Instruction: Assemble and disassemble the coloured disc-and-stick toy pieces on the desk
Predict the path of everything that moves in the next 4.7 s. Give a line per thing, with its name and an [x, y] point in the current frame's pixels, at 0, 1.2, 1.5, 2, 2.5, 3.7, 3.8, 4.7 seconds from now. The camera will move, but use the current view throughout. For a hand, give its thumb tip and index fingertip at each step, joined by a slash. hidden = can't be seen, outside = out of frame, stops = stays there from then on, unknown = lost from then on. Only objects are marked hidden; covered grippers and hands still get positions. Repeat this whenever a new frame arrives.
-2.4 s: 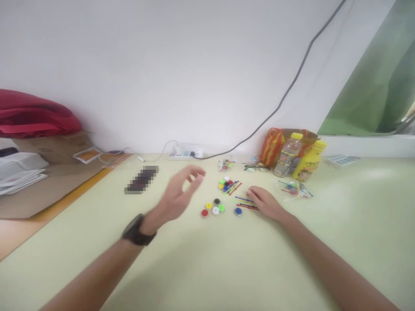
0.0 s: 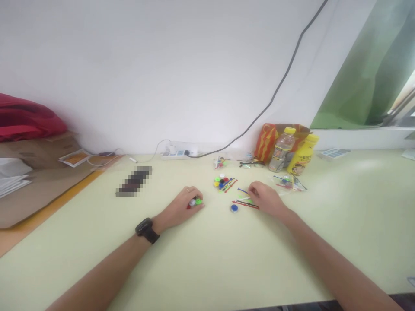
blue disc: [234, 208] [223, 216] [220, 216] [216, 209] [217, 207] [218, 210] [219, 211] [220, 206]
blue stick: [247, 193] [248, 183] [246, 184] [229, 194] [217, 207] [216, 212] [218, 211] [222, 208]
left hand: [203, 205]/[202, 203] [222, 224]/[229, 216] [221, 221]/[226, 215] [222, 216]/[220, 209] [221, 213]/[223, 208] [222, 213]/[222, 213] [222, 213]/[223, 212] [219, 212]/[215, 209]
right hand: [251, 192]/[252, 196] [252, 186]/[251, 187] [247, 186]/[245, 186] [236, 197]/[231, 195] [227, 210]/[221, 208] [226, 211]/[225, 214] [227, 210]/[225, 212] [228, 205]/[236, 212]

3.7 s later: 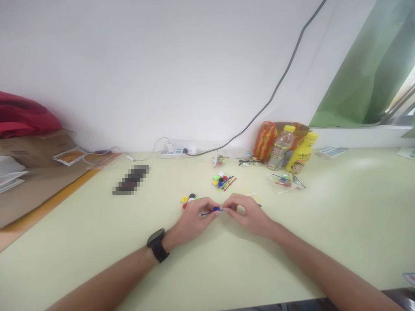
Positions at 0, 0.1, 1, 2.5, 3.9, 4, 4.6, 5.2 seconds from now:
blue disc: [217, 209] [217, 210] [219, 205] [256, 184] stops
white disc: hidden hidden hidden hidden [210, 208] [209, 206] [228, 235] [215, 209]
green disc: hidden hidden hidden [196, 201] [184, 208] stops
blue stick: [215, 211] [217, 211] [220, 207] [256, 183] stops
white stick: [246, 197] [246, 197] [246, 197] [246, 197] [230, 207] [230, 208] [235, 197] [227, 191]
left hand: [221, 212]/[221, 212] [221, 212]/[222, 211] [218, 211]/[214, 208] [201, 201]/[199, 191] [209, 210]/[210, 208] [208, 210]/[208, 206] [224, 241]/[229, 233] [216, 214]/[216, 212]
right hand: [225, 210]/[224, 213] [226, 209]/[224, 211] [227, 204]/[235, 211] [259, 186]/[259, 187] [239, 210]/[236, 209] [238, 212]/[235, 211] [234, 201]/[232, 200] [233, 197]/[229, 193]

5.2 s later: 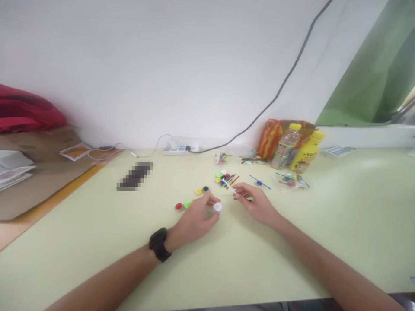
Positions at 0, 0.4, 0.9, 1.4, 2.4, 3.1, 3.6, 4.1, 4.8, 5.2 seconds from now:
white disc: [218, 206] [221, 205] [221, 206] [221, 207] [221, 212] [220, 205] [222, 207] [223, 209] [245, 186] [258, 188]
white stick: [231, 187] [224, 199] [218, 209] [218, 210] [222, 212] [222, 209] [224, 211] [225, 213] [245, 187] [258, 188]
left hand: [219, 212]/[218, 209] [224, 209]/[226, 204] [227, 213]/[228, 207] [226, 213]/[227, 208] [224, 215]/[221, 216] [221, 206]/[217, 203] [222, 209]/[219, 207] [224, 212]/[221, 209] [211, 202]/[214, 195] [205, 198]/[209, 193]
right hand: [236, 194]/[231, 191] [231, 203]/[227, 203] [231, 210]/[225, 212] [231, 211]/[225, 212] [232, 213]/[232, 216] [232, 202]/[238, 219] [226, 210]/[230, 214] [224, 215]/[229, 216] [244, 188]/[245, 190] [260, 187]/[262, 188]

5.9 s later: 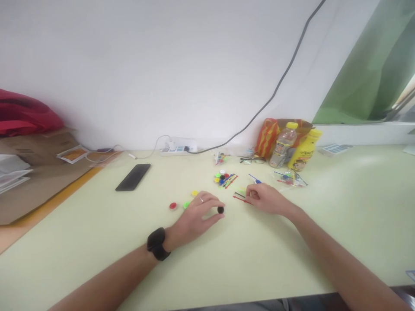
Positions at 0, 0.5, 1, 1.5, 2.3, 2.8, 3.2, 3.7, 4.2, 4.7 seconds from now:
black stick: [245, 197] [231, 197] [222, 206] [222, 210] stops
left hand: [221, 215]/[226, 209] [220, 214]/[221, 193] [215, 208]/[219, 210] [215, 213]/[224, 213] [217, 216]/[222, 214] [219, 221]/[223, 216] [215, 208]/[220, 197] [204, 196]/[207, 191] [196, 191]/[189, 189] [180, 200]/[169, 205]
right hand: [251, 199]/[252, 202] [237, 202]/[237, 204] [230, 211]/[229, 214] [232, 214]/[228, 217] [231, 213]/[228, 217] [228, 215]/[226, 213] [231, 201]/[243, 218] [242, 194]/[249, 200] [250, 198]/[250, 202] [250, 195]/[250, 199]

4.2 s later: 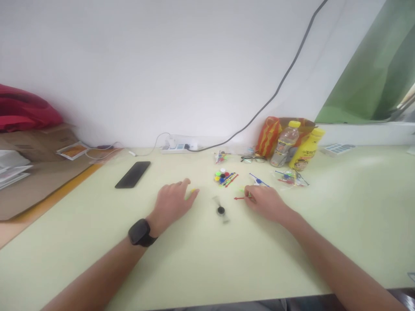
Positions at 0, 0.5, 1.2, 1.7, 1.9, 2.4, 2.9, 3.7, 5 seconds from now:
red disc: hidden hidden [195, 188] [207, 192] [210, 195] [216, 203] [215, 204] [219, 207] [211, 194]
red stick: [244, 198] [245, 193] [242, 182] [231, 191] [224, 198] [217, 204] [213, 206] [220, 208] [213, 194]
left hand: [195, 189]/[189, 187] [179, 198]/[169, 203] [202, 190]/[200, 185] [212, 199]/[210, 190] [216, 205]/[213, 194] [219, 210]/[221, 204] [217, 209]/[218, 207] [217, 207]/[218, 206] [212, 196]/[211, 195]
right hand: [250, 197]/[250, 201] [250, 194]/[250, 198] [247, 185]/[245, 188] [235, 193]/[232, 195] [232, 197]/[224, 198] [227, 208]/[222, 207] [226, 209]/[224, 212] [229, 202]/[225, 195] [226, 206]/[231, 215]

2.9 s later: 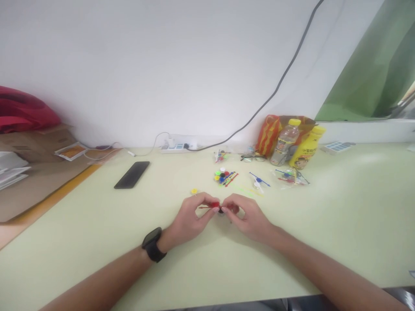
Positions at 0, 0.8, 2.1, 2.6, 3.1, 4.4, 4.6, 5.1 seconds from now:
black disc: [221, 210] [221, 210] [221, 210] [228, 209] [223, 207] [266, 179] [262, 180] [264, 186]
red disc: [215, 205] [219, 208] [210, 195] [211, 195] [222, 213] hidden hidden hidden
black stick: [222, 212] [222, 212] [222, 212] [230, 209] [223, 206] [266, 179] [262, 180] [264, 185]
red stick: [213, 207] [220, 209] [213, 195] [213, 195] [223, 215] [263, 179] [265, 180] [269, 186]
left hand: [217, 210]/[218, 207] [217, 207]/[218, 207] [212, 197]/[211, 195] [210, 195]/[212, 196] [220, 214]/[220, 218] [213, 208]/[213, 212] [210, 203]/[210, 206] [193, 184]/[196, 187]
right hand: [226, 210]/[224, 212] [229, 203]/[225, 195] [226, 206]/[232, 215] [235, 215]/[230, 215] [223, 217]/[220, 211] [258, 178]/[260, 174] [259, 182]/[258, 183] [256, 183]/[257, 181]

